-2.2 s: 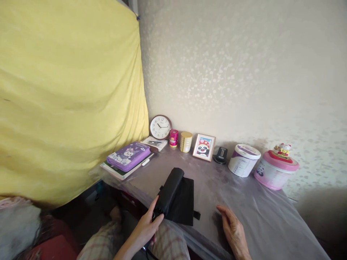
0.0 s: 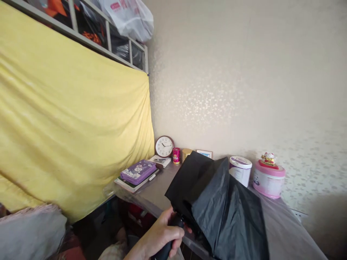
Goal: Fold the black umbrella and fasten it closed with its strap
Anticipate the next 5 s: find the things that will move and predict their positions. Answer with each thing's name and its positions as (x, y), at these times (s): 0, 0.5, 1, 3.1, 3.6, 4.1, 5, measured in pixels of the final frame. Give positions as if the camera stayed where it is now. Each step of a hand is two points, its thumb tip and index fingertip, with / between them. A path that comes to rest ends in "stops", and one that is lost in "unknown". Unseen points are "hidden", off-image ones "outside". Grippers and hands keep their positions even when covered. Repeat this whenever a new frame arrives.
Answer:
black folding umbrella: (211, 206) (202, 210) (189, 202) (188, 205) (190, 207) (193, 209) (194, 212)
left hand: (182, 236)/(186, 216) (178, 238)/(180, 223) (176, 228)/(178, 213) unknown

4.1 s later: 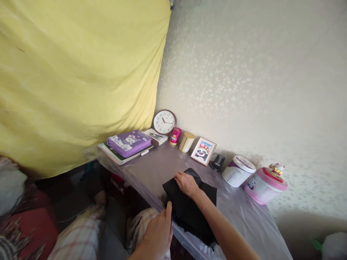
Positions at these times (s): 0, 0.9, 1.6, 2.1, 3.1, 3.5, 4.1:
left hand: (166, 225)/(170, 204) (169, 227)/(176, 200) (169, 227)/(175, 200) (170, 225)/(175, 200) (169, 225)/(175, 200) (170, 225)/(175, 201) (167, 226)/(181, 204)
right hand: (176, 178)/(174, 179) (185, 177)/(183, 176) (178, 188)/(174, 190) (225, 210)/(218, 201) (194, 182)/(190, 179) (180, 178)/(177, 177) (177, 179)/(173, 178)

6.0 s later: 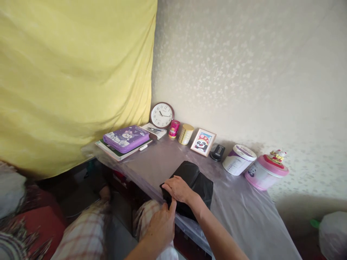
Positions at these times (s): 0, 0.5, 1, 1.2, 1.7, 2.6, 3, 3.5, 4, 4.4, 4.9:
left hand: (169, 216)/(174, 198) (168, 216)/(174, 197) (168, 216)/(174, 197) (170, 216)/(174, 197) (170, 215)/(174, 197) (170, 216)/(173, 197) (171, 213)/(173, 196) (170, 214)/(171, 196) (170, 212)/(169, 196) (170, 212)/(177, 192) (171, 211)/(174, 190)
right hand: (163, 186)/(163, 190) (174, 176)/(172, 178) (206, 173)/(204, 170) (215, 185)/(213, 184) (212, 192)/(210, 192) (209, 188)/(207, 188) (206, 180)/(202, 177) (185, 166)/(187, 163) (182, 167)/(184, 163) (179, 170)/(178, 165) (193, 178)/(190, 174)

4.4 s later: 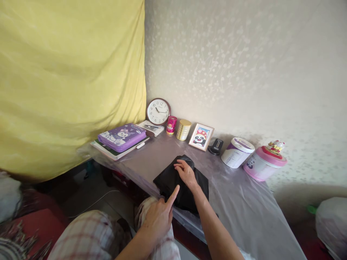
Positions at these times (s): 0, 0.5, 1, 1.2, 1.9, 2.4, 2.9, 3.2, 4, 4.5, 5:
left hand: (169, 207)/(175, 187) (170, 207)/(172, 186) (171, 206)/(170, 188) (170, 206)/(170, 188) (170, 206)/(169, 191) (170, 207)/(173, 189) (171, 207)/(173, 189) (170, 207)/(173, 188) (170, 207)/(173, 188) (171, 204)/(171, 186) (171, 210)/(167, 189)
right hand: (177, 166)/(176, 161) (192, 173)/(188, 169) (182, 164)/(179, 161) (182, 160)/(181, 156) (171, 178)/(164, 179) (170, 178)/(165, 179) (197, 175)/(193, 172) (213, 185)/(213, 183) (202, 184)/(199, 182) (192, 168)/(191, 164) unknown

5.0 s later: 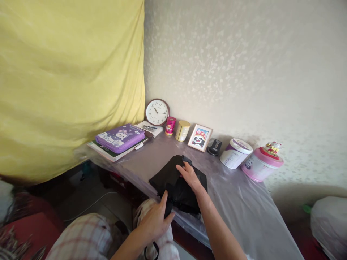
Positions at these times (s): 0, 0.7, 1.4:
left hand: (171, 212)/(166, 191) (169, 210)/(174, 189) (169, 210)/(172, 189)

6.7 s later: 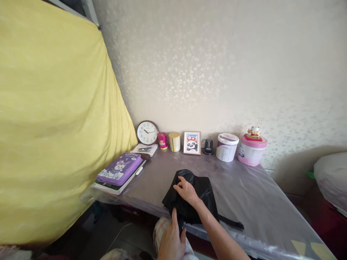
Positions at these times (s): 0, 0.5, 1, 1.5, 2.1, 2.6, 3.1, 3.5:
left hand: (181, 228)/(174, 208) (180, 228)/(181, 205) (181, 227)/(180, 204) (180, 227)/(176, 206) stops
right hand: (176, 185)/(176, 177) (181, 185)/(177, 182) (188, 173)/(187, 168) (177, 186)/(174, 186) (182, 174)/(179, 173) (214, 183)/(211, 181) (206, 191)/(206, 189) (202, 185)/(200, 180)

